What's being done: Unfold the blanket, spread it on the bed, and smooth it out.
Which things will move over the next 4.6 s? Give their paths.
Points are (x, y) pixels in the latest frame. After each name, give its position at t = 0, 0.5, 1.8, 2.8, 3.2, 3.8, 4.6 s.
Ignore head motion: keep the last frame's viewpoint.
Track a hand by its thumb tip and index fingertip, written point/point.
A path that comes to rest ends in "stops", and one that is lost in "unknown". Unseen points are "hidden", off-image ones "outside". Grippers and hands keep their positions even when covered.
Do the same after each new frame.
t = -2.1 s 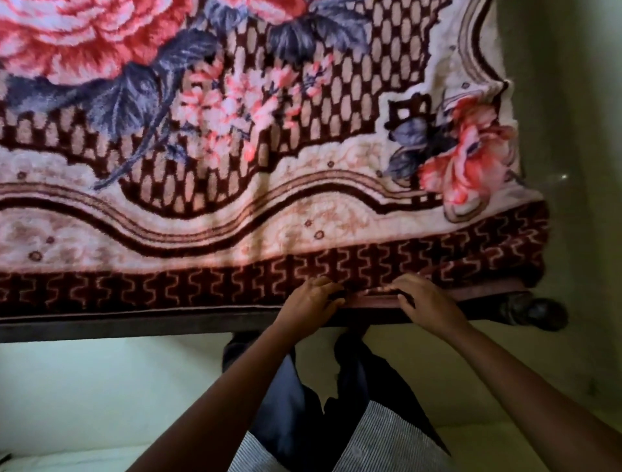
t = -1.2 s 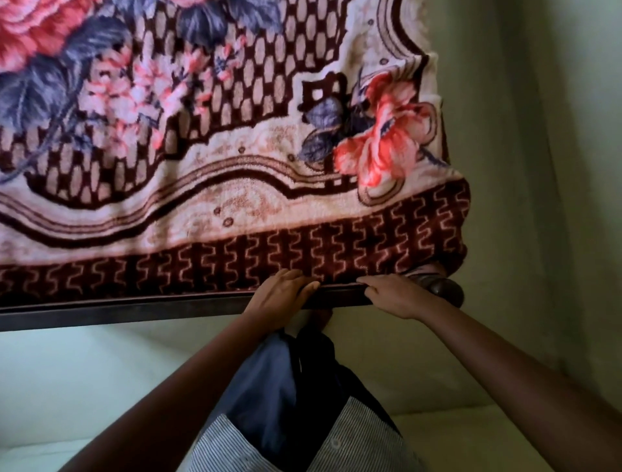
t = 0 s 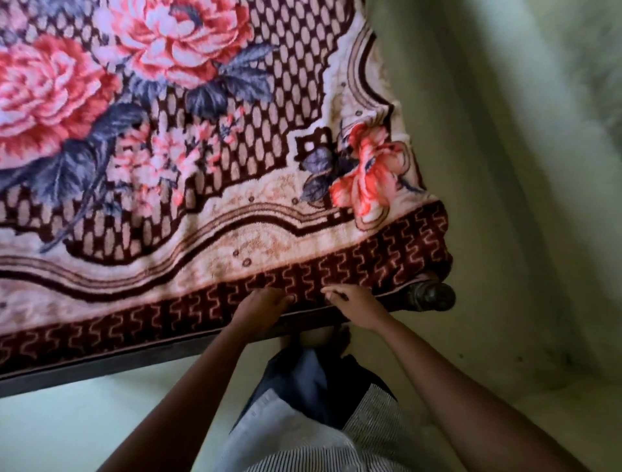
maroon floral blanket: (199, 165) (331, 118) (387, 137) (390, 122) (356, 114) (362, 107) (391, 144)
left hand: (293, 294)/(290, 298) (405, 245)/(380, 224) (456, 241)/(428, 219) (453, 181)/(428, 180) (404, 130)/(378, 131) (406, 128)/(381, 130) (487, 262)/(468, 281)
right hand: (332, 292)/(325, 290) (469, 233)/(458, 229) (443, 181)/(445, 178) (424, 140)/(420, 140) (387, 100)/(386, 106) (399, 111)/(397, 112) (471, 226)/(461, 223)

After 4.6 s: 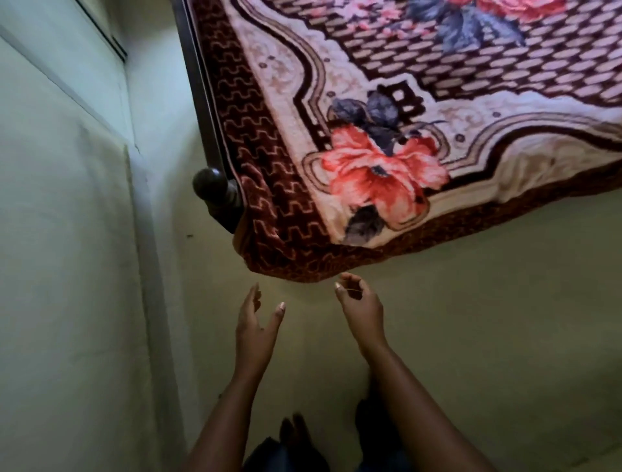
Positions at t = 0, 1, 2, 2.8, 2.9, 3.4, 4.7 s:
maroon floral blanket: (398, 112) (365, 187) (365, 188) (354, 200) (354, 200) (362, 195) (372, 195)
left hand: (283, 299)/(258, 277) (276, 278)/(267, 267) (269, 272)/(262, 265) (270, 290)/(260, 274) (270, 287)/(252, 275) (276, 283)/(275, 271) (285, 306)/(276, 288)
right hand: (334, 284)/(338, 274) (310, 266)/(311, 258) (291, 280)/(293, 275) (272, 295)/(271, 281) (275, 295)/(274, 281) (289, 298)/(280, 289) (327, 279)/(323, 271)

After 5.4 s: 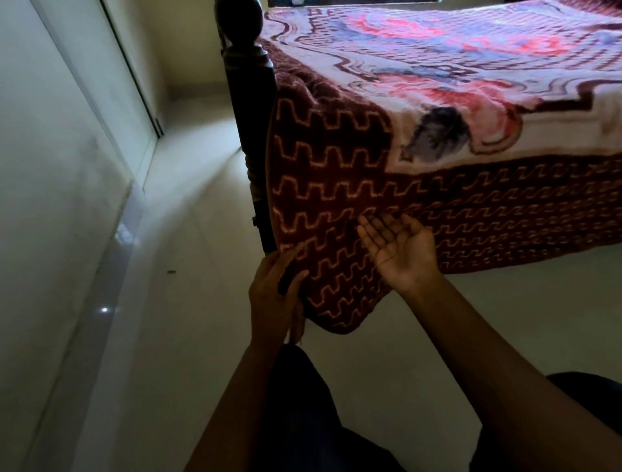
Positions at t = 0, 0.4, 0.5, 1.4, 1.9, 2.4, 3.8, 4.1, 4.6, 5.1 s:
maroon floral blanket: (428, 136) (442, 136) (445, 131) (455, 116) (462, 103) (465, 108) (461, 115) (450, 121) (453, 115) (456, 114)
left hand: (304, 269)/(295, 241) (296, 259)/(282, 230) (298, 248)/(282, 221) (301, 227)/(294, 206) (268, 195)/(297, 178) (283, 208)/(305, 191) (295, 209)/(301, 198) (291, 229)/(297, 226) (277, 223)/(306, 210) (276, 192)/(328, 164)
right hand: (397, 213)/(375, 207) (401, 201)/(378, 200) (406, 195)/(377, 195) (427, 159)/(389, 160) (429, 148)/(392, 148) (429, 150)/(394, 149) (425, 160)/(386, 160) (423, 163)/(384, 164) stops

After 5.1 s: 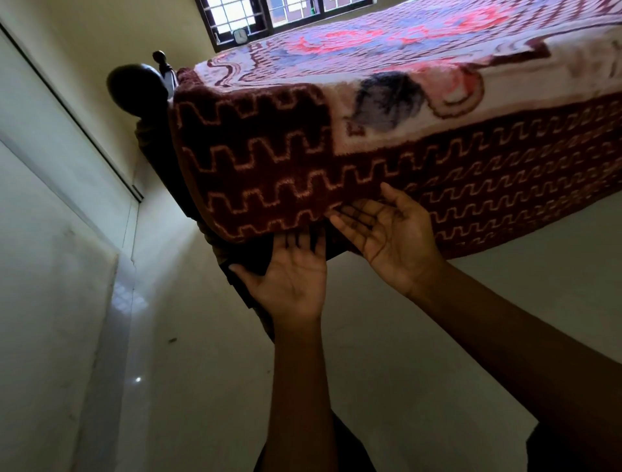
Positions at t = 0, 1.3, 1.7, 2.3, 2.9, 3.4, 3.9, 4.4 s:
maroon floral blanket: (398, 122) (415, 127) (416, 131) (417, 136) (441, 138) (465, 116) (456, 107) (439, 120)
left hand: (232, 252)/(283, 205) (397, 258)/(372, 248) unknown
right hand: (379, 183)/(341, 193) (471, 225)/(445, 236) unknown

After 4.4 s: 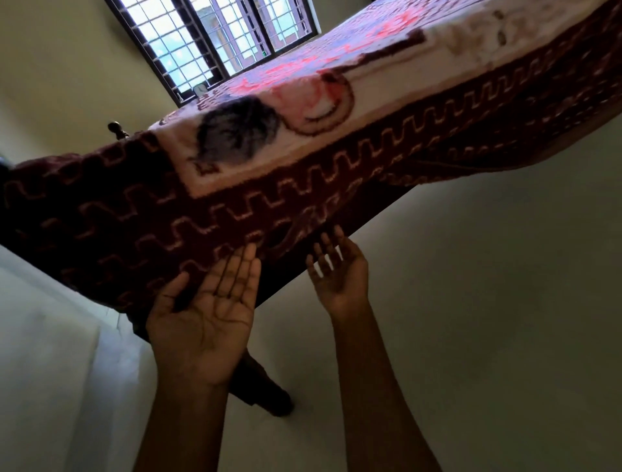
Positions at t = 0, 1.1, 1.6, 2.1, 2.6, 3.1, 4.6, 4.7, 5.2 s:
maroon floral blanket: (321, 131) (318, 134) (318, 116) (343, 16) outside outside (462, 59) (480, 32) outside
left hand: (198, 277)/(236, 250) (241, 278)/(260, 244) (377, 271)/(372, 242) (399, 81)/(389, 55) (397, 111)/(385, 89) outside (580, 146)/(557, 149) (596, 137)/(566, 144) (593, 121)/(575, 135)
right hand: (340, 238)/(330, 227) (350, 238)/(333, 223) (415, 240)/(396, 234) (443, 31)/(447, 15) (414, 56)/(405, 54) (450, 24)/(437, 14) (569, 105)/(532, 130) (607, 81)/(558, 113) outside

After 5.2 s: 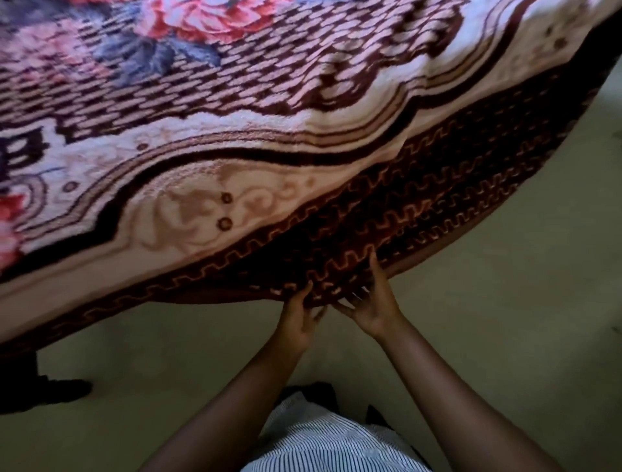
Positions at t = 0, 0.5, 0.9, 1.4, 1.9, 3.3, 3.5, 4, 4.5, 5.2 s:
maroon floral blanket: (282, 141) (266, 148) (282, 138) (274, 144) (266, 140) (260, 133) (264, 124) (247, 105) (235, 128) (154, 142)
left hand: (314, 280)/(315, 273) (315, 267)/(316, 305) (318, 263)/(322, 261) (303, 255)/(321, 278) (319, 261)/(320, 259) (240, 224)/(257, 210) (231, 222)/(249, 205) (228, 209)/(235, 182) (213, 257)/(233, 247) (182, 308)/(189, 303)
right hand: (364, 253)/(349, 262) (338, 259)/(331, 260) (357, 260)/(343, 264) (343, 249)/(337, 246) (344, 251)/(333, 250) (331, 228)/(329, 224) (342, 221)/(330, 210) (326, 153)/(308, 143) (311, 249)/(301, 239) (221, 254)/(221, 245)

